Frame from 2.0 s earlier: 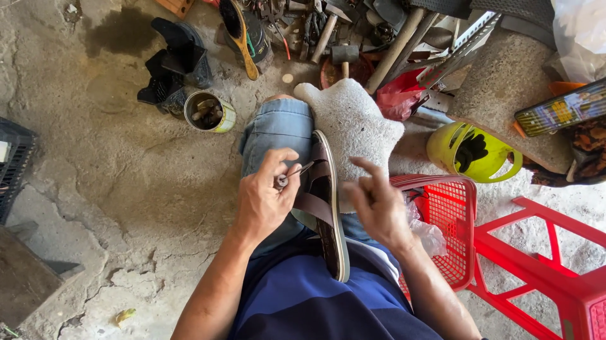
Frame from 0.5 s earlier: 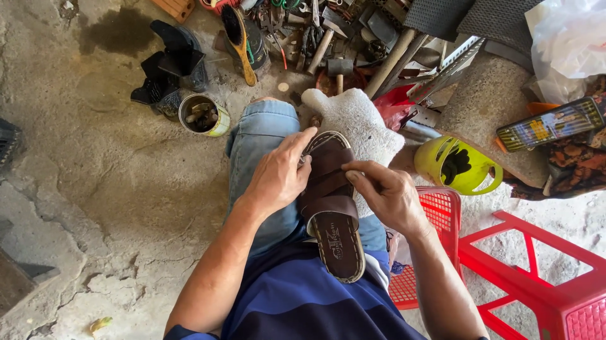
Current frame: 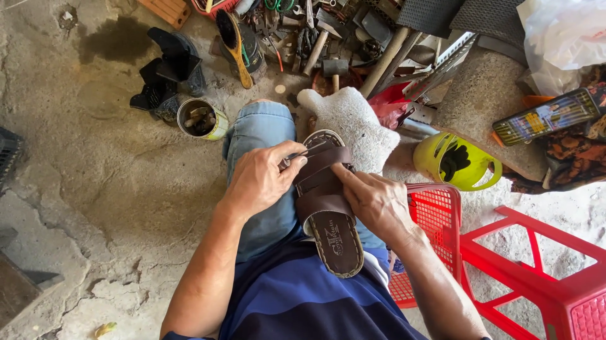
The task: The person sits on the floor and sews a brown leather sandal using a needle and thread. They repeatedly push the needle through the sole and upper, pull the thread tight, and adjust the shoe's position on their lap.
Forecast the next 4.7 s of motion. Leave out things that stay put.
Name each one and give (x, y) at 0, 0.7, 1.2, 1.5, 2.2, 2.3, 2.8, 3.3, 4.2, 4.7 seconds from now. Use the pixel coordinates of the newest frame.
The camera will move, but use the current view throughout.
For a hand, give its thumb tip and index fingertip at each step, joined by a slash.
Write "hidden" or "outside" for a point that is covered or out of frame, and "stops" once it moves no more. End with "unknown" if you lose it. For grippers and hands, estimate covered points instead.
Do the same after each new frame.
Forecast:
brown leather sandal: (329, 203) (321, 202) (331, 204) (328, 202) (323, 202) (323, 201) (324, 202) (322, 202) (319, 197) (317, 193)
sewing awl needle: (295, 157) (279, 157) (304, 184) (292, 180) (178, 169) (99, 169) (272, 197) (179, 187) (297, 178) (290, 175)
thin dark thread: (318, 145) (318, 155) (319, 162) (319, 167) (250, 160) (228, 152) hidden hidden (384, 183) (330, 160)
left hand: (303, 156)/(309, 148) (292, 174)/(304, 170) (317, 181)/(331, 167) (312, 185)/(311, 187) (208, 159)/(215, 143) (143, 155)/(148, 139) (303, 199)/(309, 205) (195, 173)/(198, 170) (301, 174)/(312, 167) (291, 172)/(303, 166)
right hand: (349, 182)/(333, 166) (334, 182)/(330, 170) (336, 182)/(336, 173) (329, 177)/(326, 166) (316, 165)/(301, 129) (319, 164)/(309, 132) (379, 170)/(417, 117) (328, 192)/(334, 143) (423, 177)/(422, 195) (342, 156)/(342, 156)

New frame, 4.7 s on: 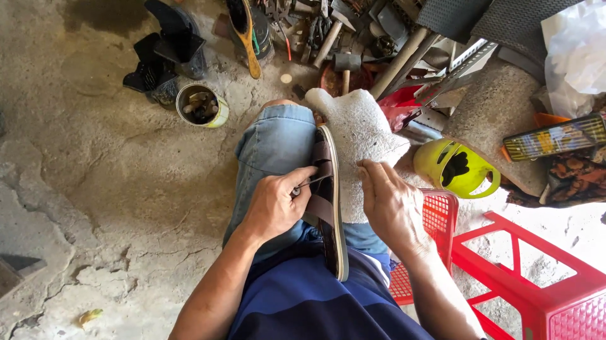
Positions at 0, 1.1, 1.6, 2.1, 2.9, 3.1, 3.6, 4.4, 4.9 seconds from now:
brown leather sandal: (329, 203) (334, 204) (357, 206) (352, 205) (356, 212) (355, 211) (328, 208) (325, 206) (323, 205)
sewing awl needle: (305, 184) (299, 178) (362, 180) (363, 177) (366, 175) (365, 175) (328, 172) (330, 160) (324, 163)
thin dark thread: (348, 172) hidden hidden hidden hidden hidden hidden (370, 178) (370, 178)
left hand: (306, 181)/(318, 175) (290, 206)/(296, 183) (345, 200)/(364, 183) (345, 199)/(358, 178) (350, 199)/(363, 177) (347, 200)/(362, 177) (307, 186)/(327, 174) (307, 169)/(334, 160) (310, 165)/(336, 156)
right hand: (363, 171)/(361, 169) (340, 193)/(356, 148) (367, 200)/(364, 178) (369, 182)/(375, 198) (372, 183)/(360, 191) (367, 185)/(362, 194) (328, 187)/(343, 189) (328, 186)/(343, 189) (324, 183)/(342, 189)

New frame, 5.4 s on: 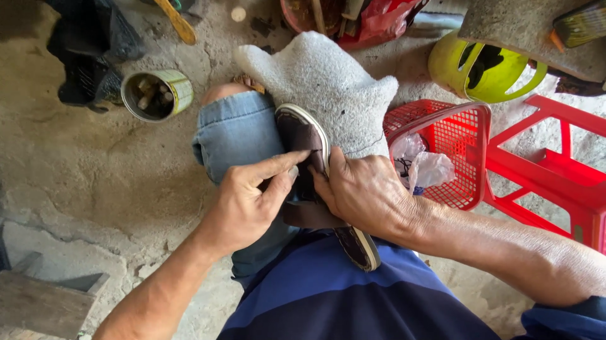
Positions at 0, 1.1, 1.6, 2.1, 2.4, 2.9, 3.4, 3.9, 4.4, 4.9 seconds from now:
brown leather sandal: (320, 187) (320, 185) (319, 193) (305, 213) (305, 213) (310, 213) (313, 207) (315, 220) (307, 212) (307, 222)
sewing awl needle: (294, 171) hidden hidden hidden hidden (288, 166) (286, 165) (245, 198) (223, 212) (247, 192)
thin dark thread: (367, 147) (367, 147) (367, 147) (347, 145) (334, 144) (311, 141) (315, 155) hidden hidden hidden
left hand: (296, 170)/(311, 153) (298, 164)/(315, 152) (291, 160)/(305, 155) (271, 181)/(274, 169) (272, 183)/(273, 171) (292, 184)/(285, 162) (299, 175)/(283, 167) (277, 198)/(237, 218) (246, 196)/(232, 220) (246, 189)/(244, 217)
right hand: (316, 174)/(340, 171) (317, 170)/(343, 172) (306, 179)/(334, 169) (419, 113)/(424, 98) (334, 167)/(332, 161) (332, 162)/(323, 146) (329, 174)/(315, 142) (315, 163)/(276, 145) (338, 228)/(330, 227) (275, 180)/(266, 170)

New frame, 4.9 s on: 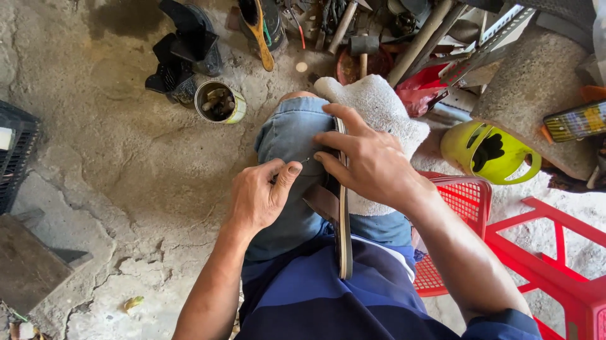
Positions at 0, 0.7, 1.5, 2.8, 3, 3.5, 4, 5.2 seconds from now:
brown leather sandal: (337, 198) (337, 192) (351, 194) stops
sewing awl needle: (292, 167) (284, 168) (332, 166) (305, 171) (327, 168) (336, 175) hidden hidden
thin dark thread: hidden hidden hidden hidden (360, 161) (356, 177) (359, 179) (378, 187)
left hand: (295, 160)/(279, 191) (304, 167)/(310, 166) (320, 165)/(330, 169) (314, 170)/(310, 137) (323, 167)/(335, 160) (329, 167)/(339, 166) (336, 188)/(339, 161) (300, 195)/(315, 186)
right hand: (323, 154)/(317, 147) (317, 170)/(328, 123) (354, 171)/(365, 148) (486, 199)/(478, 226) (387, 165)/(382, 145) (376, 211)/(368, 205) (381, 194)/(374, 177) (429, 176)/(423, 154)

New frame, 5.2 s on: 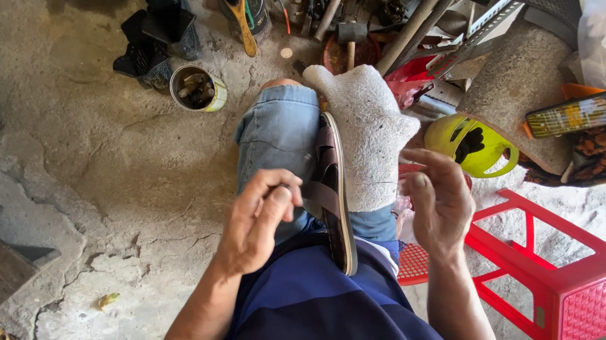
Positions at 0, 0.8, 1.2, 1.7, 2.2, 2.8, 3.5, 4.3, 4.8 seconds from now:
brown leather sandal: (333, 194) (370, 192) (372, 193) (380, 189) (381, 189) (367, 192) (346, 183) (349, 172) (348, 175)
sewing awl needle: hidden (348, 184) (369, 179) (369, 175) (376, 173) (350, 170) hidden hidden hidden
thin dark thread: (365, 182) (368, 164) (368, 164) hidden hidden hidden hidden hidden hidden
left hand: (284, 193)/(300, 183) (327, 208)/(339, 189) (351, 204)/(365, 187) (348, 199)/(362, 184) (358, 197)/(371, 181) (326, 191)/(348, 175) (312, 175)/(341, 160) (320, 167)/(346, 151) (328, 161)/(346, 151)
right hand: (417, 174)/(411, 151) (387, 181)/(377, 177) (397, 177)/(387, 169) (386, 174)/(376, 179) (385, 177)/(373, 181) (359, 181)/(360, 179) (340, 179)/(353, 184) (344, 172)/(359, 178) (346, 171)/(360, 179)

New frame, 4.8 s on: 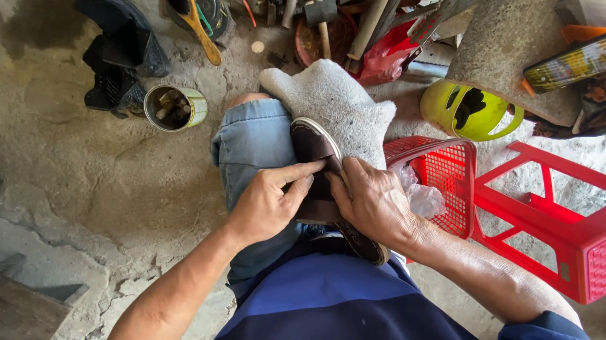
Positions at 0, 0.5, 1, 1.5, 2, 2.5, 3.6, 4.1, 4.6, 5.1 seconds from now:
brown leather sandal: (331, 191) (332, 190) (331, 188) (332, 188) (331, 187) (329, 191) (322, 218) (321, 211) stops
sewing awl needle: hidden hidden hidden hidden hidden hidden hidden (318, 165) (292, 181) (255, 188)
thin dark thread: hidden hidden hidden hidden hidden hidden (347, 190) (331, 161) hidden hidden
left hand: (312, 175)/(328, 160) (306, 181)/(328, 161) (313, 174)/(331, 160) (309, 178)/(329, 160) (315, 168)/(331, 157) (316, 167)/(333, 163) (303, 188)/(306, 181) (314, 182)/(299, 177) (310, 188)/(278, 194) (283, 194)/(243, 205)
right hand: (334, 178)/(350, 183) (335, 179)/(350, 182) (336, 177)/(352, 182) (337, 177)/(351, 181) (336, 176)/(352, 181) (329, 180)/(347, 181) (367, 190)/(358, 194) (345, 181)/(335, 153) (345, 196)/(300, 171) (333, 183)/(300, 164)

